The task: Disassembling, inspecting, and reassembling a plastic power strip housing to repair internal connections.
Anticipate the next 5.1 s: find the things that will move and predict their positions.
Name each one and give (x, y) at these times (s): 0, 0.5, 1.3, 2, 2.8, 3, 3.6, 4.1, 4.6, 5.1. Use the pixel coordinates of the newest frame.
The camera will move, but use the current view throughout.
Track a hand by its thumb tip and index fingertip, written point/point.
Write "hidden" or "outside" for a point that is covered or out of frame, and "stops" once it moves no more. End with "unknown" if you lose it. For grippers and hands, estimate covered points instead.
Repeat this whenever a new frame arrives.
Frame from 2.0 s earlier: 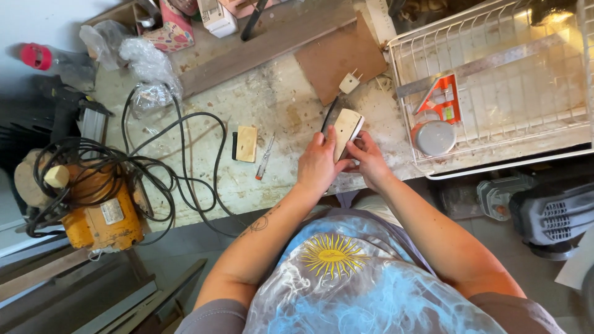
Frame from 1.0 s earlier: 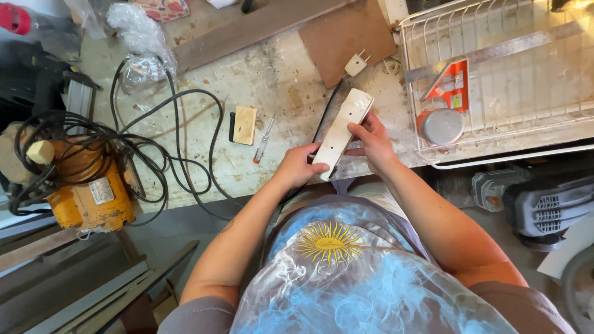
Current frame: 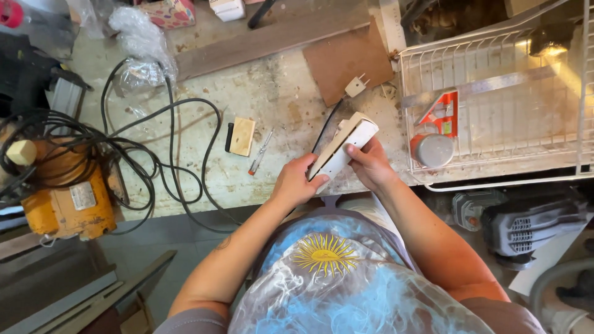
white plastic power strip: (341, 151) (347, 163) (340, 167) (343, 172) (333, 177) (335, 180) (330, 187) (330, 184) (328, 185) (322, 182)
left hand: (327, 177)/(320, 164) (320, 189)/(318, 169) (312, 187)/(310, 170) (328, 187)/(329, 170) (331, 177)/(340, 165) (329, 168)/(341, 170) (329, 171)/(329, 174) (328, 163)/(331, 166) (331, 160)/(330, 162) (279, 148)/(266, 139)
right hand: (346, 146)/(350, 128) (364, 170)/(375, 134) (361, 166)/(376, 147) (367, 160)/(367, 146) (336, 179)/(352, 149) (338, 175)/(352, 149) (326, 179)/(338, 155) (338, 166)/(345, 144) (333, 169)/(339, 145) (329, 170)/(334, 143)

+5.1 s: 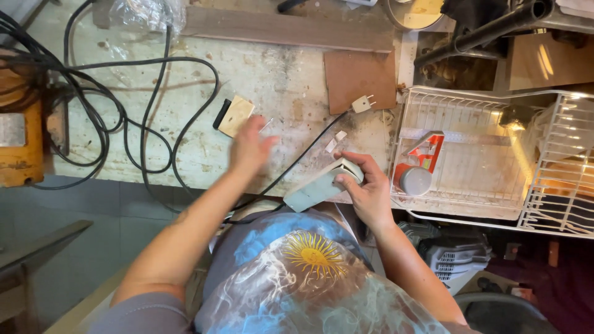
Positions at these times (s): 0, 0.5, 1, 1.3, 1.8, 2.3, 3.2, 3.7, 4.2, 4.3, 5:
small clear screwdriver with red cap: (260, 144) (267, 147) (273, 149) (282, 157) (311, 179) (309, 182) (313, 180) (312, 182) (310, 187) (307, 189) (279, 182)
left hand: (276, 141)/(265, 127) (245, 145)/(244, 139) (277, 158)/(265, 149) (291, 154)/(292, 149) (313, 181)/(310, 176) (308, 180)/(297, 186) (308, 183)/(308, 190) (310, 184)/(307, 191) (308, 187)/(306, 191) (303, 191)/(300, 194) (296, 197)/(294, 182)
right hand: (333, 176)/(343, 152) (340, 170)/(346, 148) (341, 171)/(347, 149) (340, 175)/(347, 152) (337, 183)/(344, 159) (333, 185)/(340, 159) (337, 178)/(343, 154) (334, 180)/(342, 155) (335, 180)/(341, 161) (331, 179)/(336, 162) (356, 147)/(364, 130)

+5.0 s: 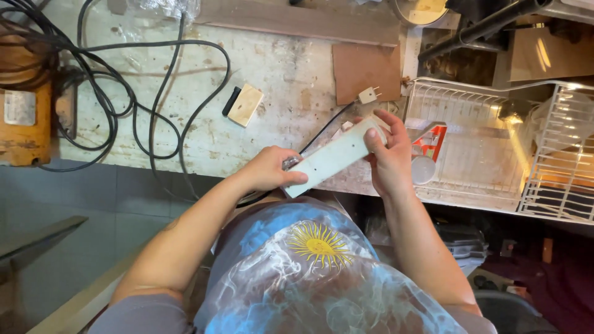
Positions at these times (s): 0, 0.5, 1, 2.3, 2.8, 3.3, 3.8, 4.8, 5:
white plastic power strip: (335, 156) (344, 120) (342, 114) (338, 107) (341, 111) (362, 129) stops
small clear screwdriver with red cap: (291, 162) (310, 136) (310, 134) (313, 135) (294, 137) (272, 123) (299, 109) (313, 145) (313, 153)
left hand: (306, 179)/(303, 166) (324, 153)/(314, 151) (323, 161)/(314, 140) (319, 154)/(313, 139) (309, 141)/(301, 132) (270, 135)/(266, 132) (291, 113)/(291, 112) (322, 165)/(315, 157) (317, 171)/(311, 165)
right hand: (367, 129)/(374, 113) (336, 136)/(340, 124) (326, 143)/(333, 130) (321, 157)/(329, 140) (330, 152)/(336, 141) (344, 159)/(356, 156) (362, 165)/(366, 161) (344, 170)/(346, 167) (345, 169)/(347, 167)

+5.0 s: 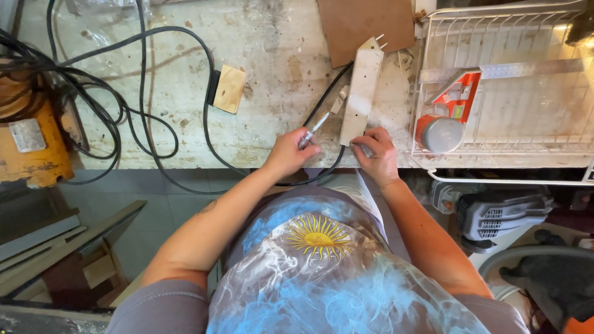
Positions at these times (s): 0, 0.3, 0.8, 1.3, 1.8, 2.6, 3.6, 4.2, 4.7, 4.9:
small clear screwdriver with red cap: (313, 131) (323, 151) (331, 151) (333, 151) (339, 149) stops
left hand: (320, 151)/(313, 144) (319, 160)/(316, 158) (326, 159)/(320, 160) (326, 160)/(319, 160) (326, 164)/(322, 161) (328, 164)/(325, 160) (328, 163)/(325, 157) (333, 157)/(327, 154) stops

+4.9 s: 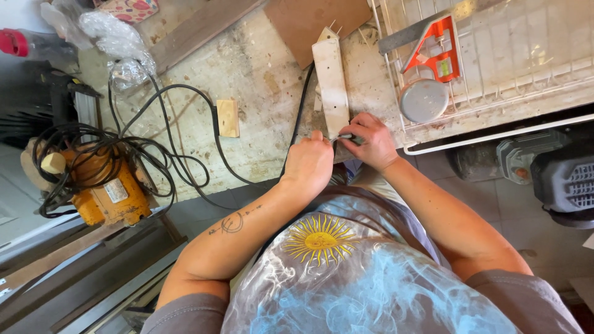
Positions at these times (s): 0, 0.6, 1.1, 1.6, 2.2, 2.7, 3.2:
left hand: (323, 153)/(320, 150) (330, 149)/(325, 143) (335, 151)/(328, 141) (338, 150)/(324, 147) (327, 150)/(319, 153) (324, 140)/(315, 146) (325, 154)/(322, 154)
right hand: (342, 137)/(341, 134) (336, 136)/(332, 137) (332, 140)/(336, 136) (335, 142)/(335, 137) (331, 146)/(331, 140) (326, 140)/(323, 138) (331, 145)/(316, 135)

